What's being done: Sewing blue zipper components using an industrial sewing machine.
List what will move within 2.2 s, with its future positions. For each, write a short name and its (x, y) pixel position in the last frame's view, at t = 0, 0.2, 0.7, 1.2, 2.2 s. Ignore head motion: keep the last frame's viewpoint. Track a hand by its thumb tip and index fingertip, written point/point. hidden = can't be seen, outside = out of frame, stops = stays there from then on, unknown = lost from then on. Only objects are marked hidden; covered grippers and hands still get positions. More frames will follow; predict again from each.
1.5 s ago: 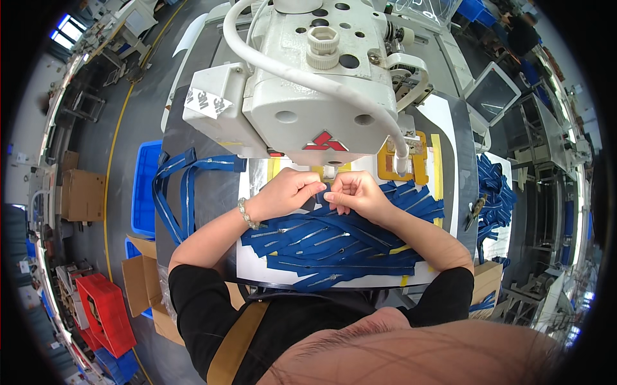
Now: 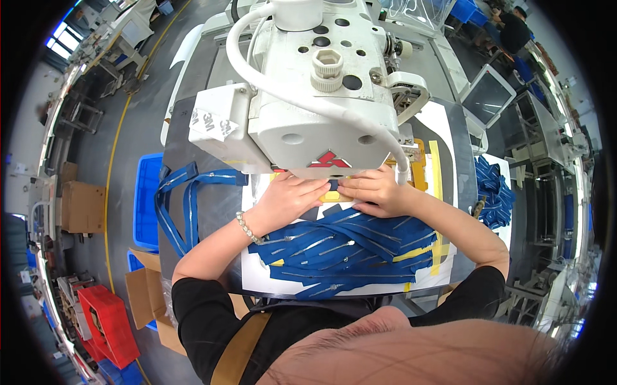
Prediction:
right hand: (355, 206)/(341, 192) (357, 203)/(341, 191) (358, 202)/(347, 191) (299, 242)/(299, 231) (380, 191)/(364, 181)

